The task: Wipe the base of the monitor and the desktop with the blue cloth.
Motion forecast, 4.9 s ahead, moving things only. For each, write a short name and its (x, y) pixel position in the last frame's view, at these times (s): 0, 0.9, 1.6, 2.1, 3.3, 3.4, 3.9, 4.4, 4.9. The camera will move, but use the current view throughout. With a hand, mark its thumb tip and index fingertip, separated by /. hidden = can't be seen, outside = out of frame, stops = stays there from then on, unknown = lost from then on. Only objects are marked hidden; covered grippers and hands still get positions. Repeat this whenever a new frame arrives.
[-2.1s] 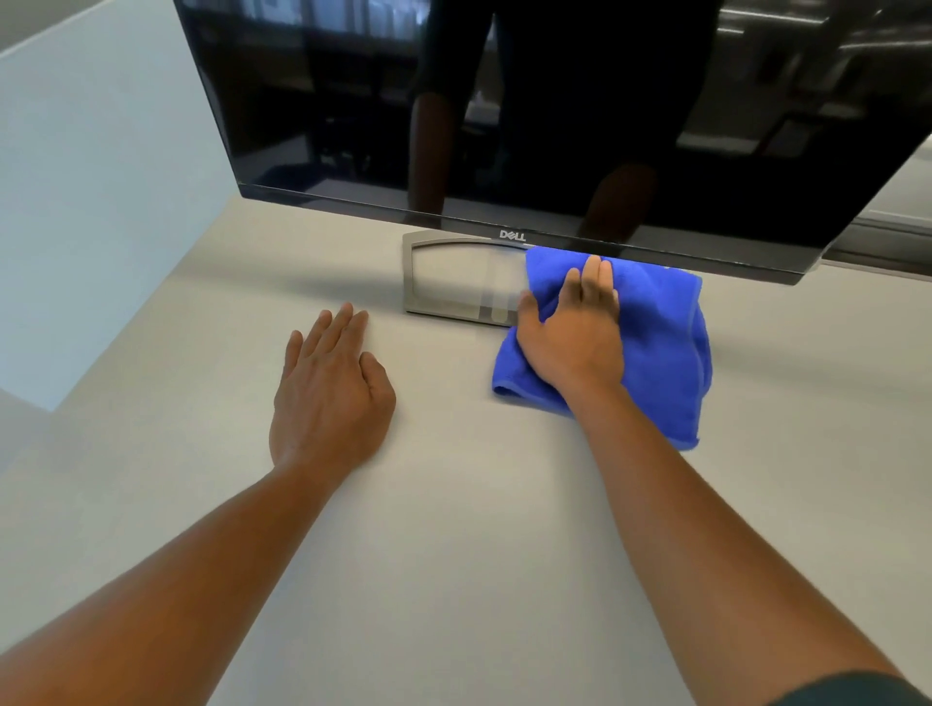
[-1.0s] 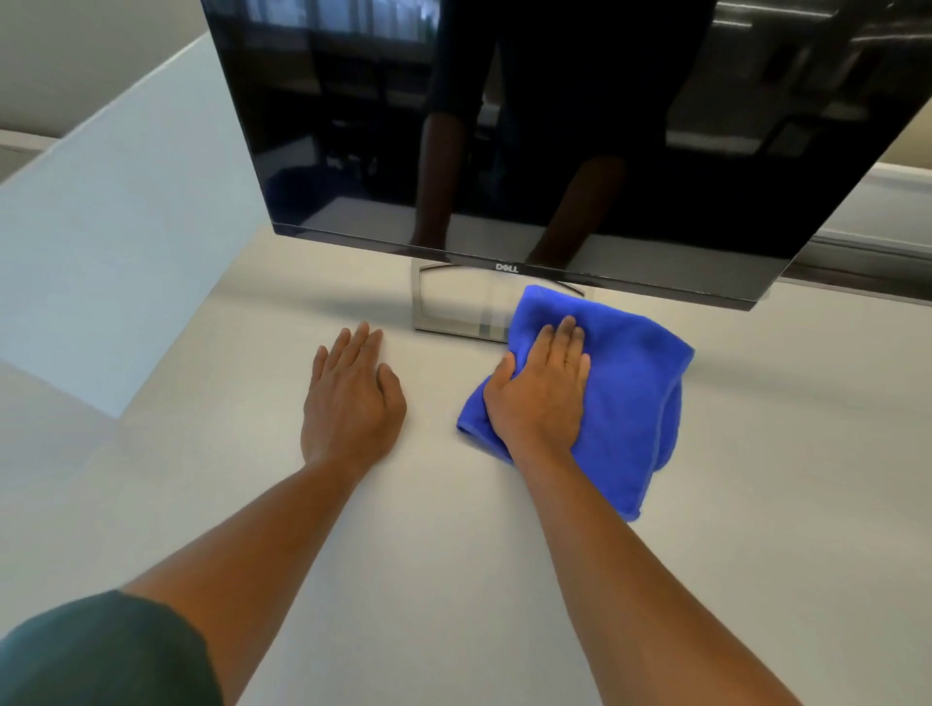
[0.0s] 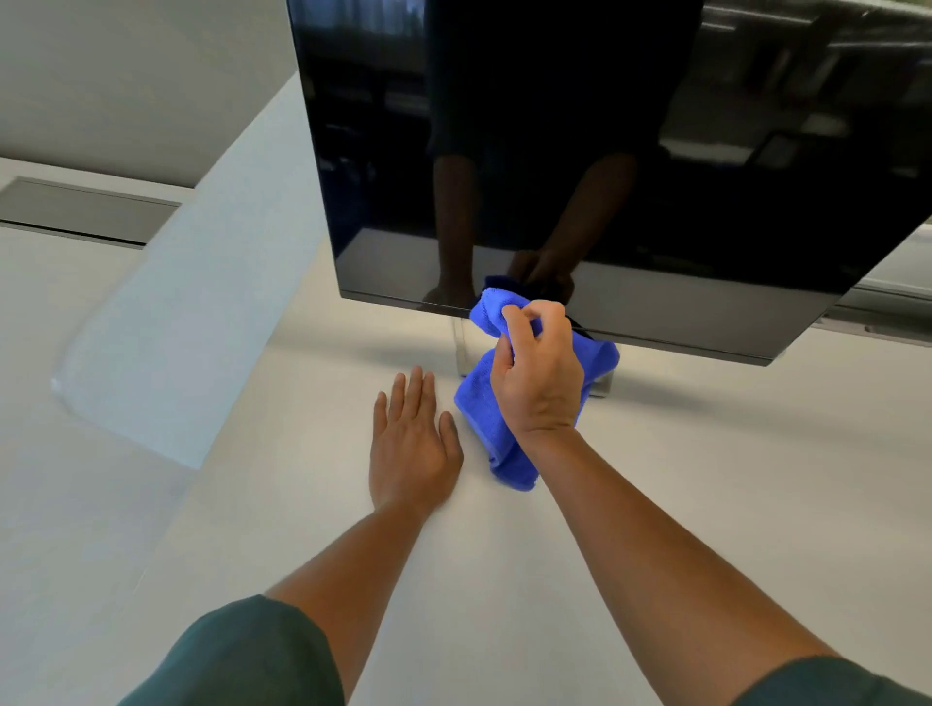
blue cloth: (502, 393) (524, 397) (571, 406) (683, 434) (689, 431) (684, 438) (672, 437) (664, 435) (694, 440)
right hand: (516, 337)/(511, 318) (497, 345)/(515, 324) (545, 353)/(555, 328) (714, 390)/(719, 357) (745, 373)/(753, 357) (718, 375)/(723, 358) (706, 374)/(710, 360) (696, 371)/(699, 354) (734, 377)/(734, 356)

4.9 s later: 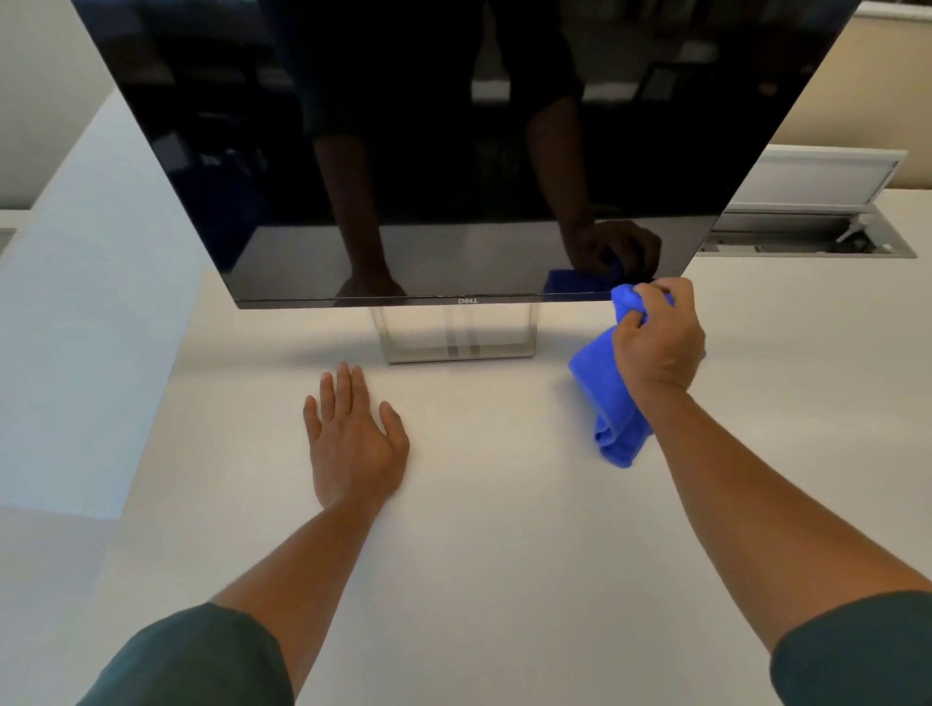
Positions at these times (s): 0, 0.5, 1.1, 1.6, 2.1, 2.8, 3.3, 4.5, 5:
blue cloth: (615, 381) (577, 385) (587, 382) (485, 396) (336, 403) (318, 398) (376, 397) (519, 452) (606, 455)
left hand: (382, 405)/(350, 369) (382, 405)/(350, 369) (382, 404)/(350, 368) (375, 405)/(351, 370) (294, 437)/(277, 397) (306, 437)/(280, 392) (299, 436)/(273, 399) (413, 398)/(408, 391) (571, 353)/(563, 373)
right hand: (639, 316)/(637, 296) (599, 317)/(592, 297) (616, 312)/(616, 297) (481, 317)/(478, 306) (316, 316)/(314, 321) (312, 314)/(320, 319) (380, 310)/(388, 312) (523, 376)/(524, 349) (595, 382)/(595, 345)

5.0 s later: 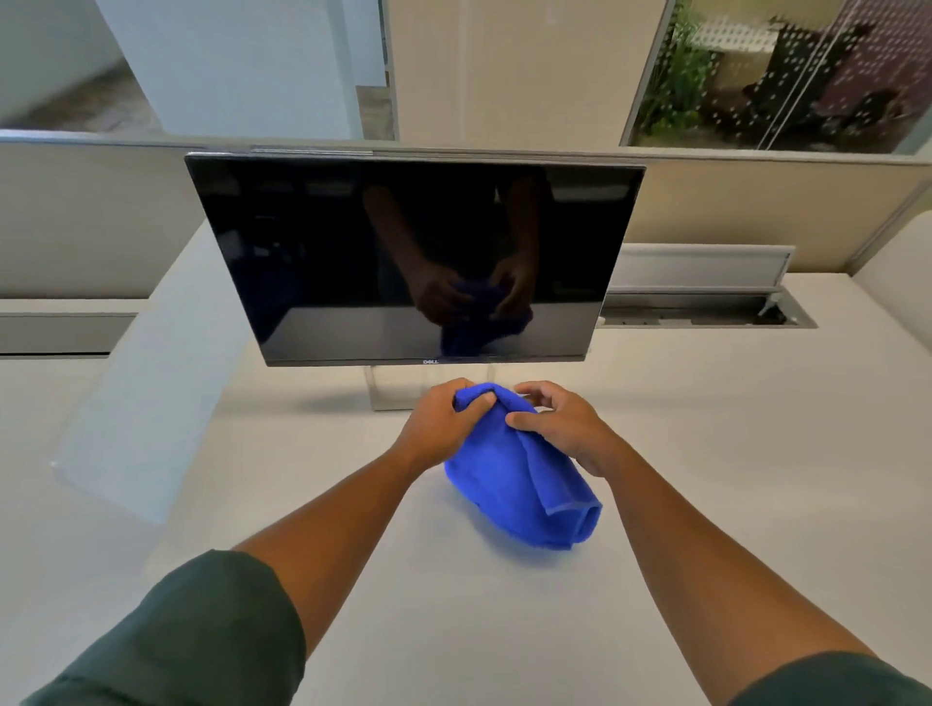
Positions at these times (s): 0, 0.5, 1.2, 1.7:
blue cloth: (517, 469) (580, 444) (673, 438) (677, 448)
left hand: (489, 394)/(487, 409) (560, 372)/(562, 385) (642, 448)/(623, 453) (630, 421)/(628, 412)
right hand: (507, 414)/(512, 390) (628, 445)/(618, 431) (710, 386)/(699, 401) (710, 427)/(711, 408)

